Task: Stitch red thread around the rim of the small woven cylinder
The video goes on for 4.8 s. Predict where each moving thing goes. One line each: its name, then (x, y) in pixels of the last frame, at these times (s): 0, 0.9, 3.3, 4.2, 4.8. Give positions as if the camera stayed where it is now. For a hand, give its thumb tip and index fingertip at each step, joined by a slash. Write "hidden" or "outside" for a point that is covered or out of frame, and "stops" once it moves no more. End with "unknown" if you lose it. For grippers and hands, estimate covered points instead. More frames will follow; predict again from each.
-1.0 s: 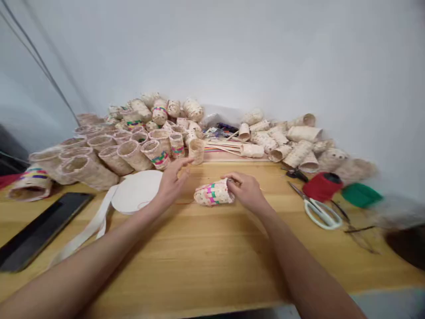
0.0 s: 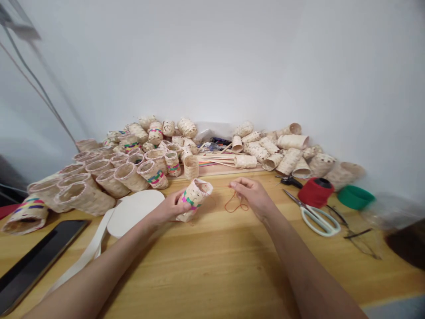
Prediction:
small woven cylinder with pink and green band: (193, 199) (200, 197) (230, 185) (218, 188) (224, 187)
red thread with needle: (234, 202) (249, 198) hidden (251, 192) (251, 192)
left hand: (193, 206)/(198, 198) (202, 211)/(200, 186) unknown
right hand: (231, 182)/(228, 188) (262, 170)/(261, 175) (243, 179)/(245, 188) (229, 197)/(228, 204) (316, 211)/(307, 209)

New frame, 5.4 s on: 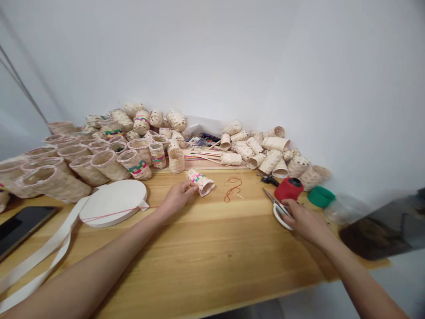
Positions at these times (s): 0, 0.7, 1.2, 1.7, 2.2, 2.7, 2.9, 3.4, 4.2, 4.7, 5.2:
small woven cylinder with pink and green band: (201, 182) (199, 182) (194, 181) (194, 181) (195, 181) (197, 185) (196, 186) (199, 182) (192, 184) (194, 182) (195, 186)
white-handled scissors: (280, 210) (222, 215) (219, 213) (220, 214) (220, 213) (234, 209) (230, 212) (218, 199) (231, 206) (226, 208) (225, 211)
left hand: (199, 187)/(198, 193) (197, 186)/(197, 194) (198, 189)/(202, 193) (199, 190)/(204, 193) (200, 191)/(205, 194) (195, 186)/(198, 191) (198, 192)/(198, 195) (195, 200)/(196, 203) (193, 191)/(194, 195) (193, 187)/(192, 191) (192, 182)/(190, 186)
right hand: (282, 213)/(280, 205) (221, 209)/(215, 215) (217, 207)/(212, 211) (214, 210)/(213, 211) (212, 211)/(212, 211) (231, 204)/(226, 207) (223, 210)/(225, 214) (210, 197)/(215, 201) (226, 207)/(223, 209) (225, 209)/(220, 214) (226, 206)/(223, 216)

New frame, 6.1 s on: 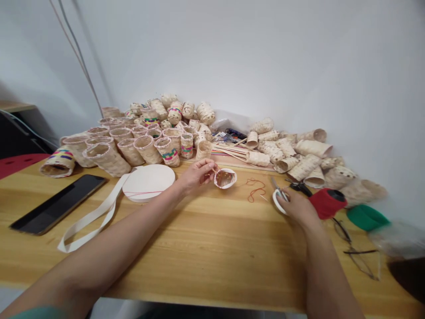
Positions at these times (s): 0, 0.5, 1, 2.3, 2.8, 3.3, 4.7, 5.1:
small woven cylinder with pink and green band: (225, 179) (228, 183) (235, 188) (242, 181) (249, 181) (250, 179) (229, 180) (229, 178)
red thread with needle: (255, 189) (219, 177) (228, 189) (218, 165) (187, 205) (199, 201) (251, 184) (250, 181)
white-handled scissors: (280, 198) (289, 204) stops
left hand: (217, 164)/(216, 168) (221, 166)/(220, 171) (231, 183)/(229, 188) (204, 152)/(202, 154) (101, 128)/(102, 134) (154, 169)/(162, 158) (224, 181)/(233, 181) (227, 177)/(228, 181)
right hand: (276, 196)/(277, 194) (242, 182)/(239, 186) (241, 187)/(239, 191) (255, 176)/(252, 181) (264, 173)/(261, 174) (267, 169)/(263, 170) (249, 181)/(244, 180) (223, 204)/(215, 206)

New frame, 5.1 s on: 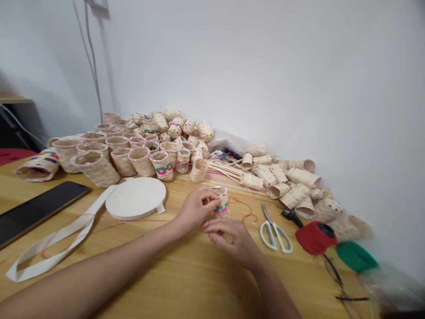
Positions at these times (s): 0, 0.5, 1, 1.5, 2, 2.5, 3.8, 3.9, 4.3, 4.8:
small woven cylinder with pink and green band: (221, 202) (222, 218) (224, 221) (223, 222) (222, 221) (223, 221) (211, 210) (211, 208) (213, 210) (224, 220)
red thread with needle: (242, 213) (235, 207) (233, 209) (233, 211) (229, 209) (242, 217) hidden hidden (234, 222) (243, 227)
left hand: (220, 201)/(220, 205) (224, 204)/(221, 211) (227, 208)/(227, 214) (227, 211)/(232, 214) (226, 209)/(229, 215) (225, 209)/(231, 211) (211, 190)/(213, 196) (212, 190)/(214, 196) (215, 194)/(217, 197) (224, 214)/(228, 221)
right hand: (212, 233)/(204, 235) (235, 208)/(233, 207) (235, 209)/(229, 206) (236, 212)/(231, 210) (232, 214)/(227, 214) (239, 209)/(236, 208) unknown

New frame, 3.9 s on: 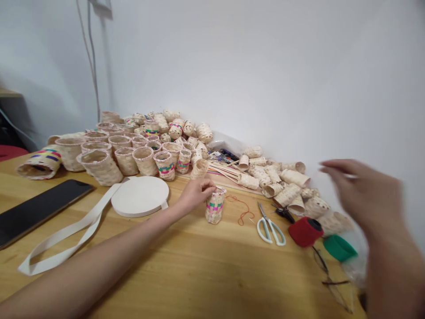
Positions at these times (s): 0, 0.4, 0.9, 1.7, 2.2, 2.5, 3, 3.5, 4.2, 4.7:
small woven cylinder with pink and green band: (214, 205) (216, 206) (227, 215) (235, 226) (235, 228) (234, 229) (235, 227) (237, 223) (230, 215) (231, 217)
red thread with needle: hidden (239, 216) (245, 217) (236, 203) (235, 204) (235, 205) (249, 221) (250, 218) (247, 232) (229, 209)
left hand: (215, 189)/(216, 194) (218, 192)/(219, 195) (227, 210)/(231, 216) (232, 213)/(229, 221) (233, 218)/(233, 223) (234, 218)/(237, 221) (231, 217)/(234, 219) (231, 226)/(234, 232) (225, 211)/(225, 212) (227, 215)/(229, 218)

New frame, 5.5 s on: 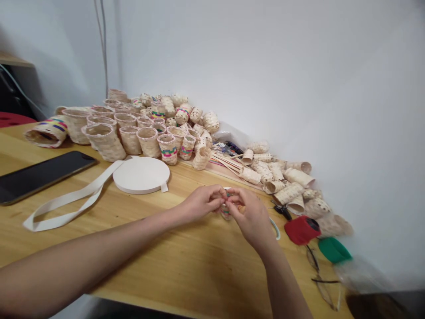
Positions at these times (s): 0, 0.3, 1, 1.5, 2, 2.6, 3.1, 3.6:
small woven cylinder with pink and green band: (226, 204) (224, 202) (228, 203) (233, 203) stops
red thread with needle: (224, 201) (220, 190) (227, 195) (224, 195) (224, 201) (226, 207) (214, 213) hidden
left hand: (226, 202)/(227, 204) (220, 191)/(221, 188) (226, 201)/(225, 204) (222, 196)/(218, 197) (226, 195)/(219, 197) (226, 211)/(226, 215) (197, 225)/(196, 230) unknown
right hand: (229, 202)/(226, 193) (229, 199)/(226, 191) (231, 200)/(227, 190) (240, 199)/(239, 189) stops

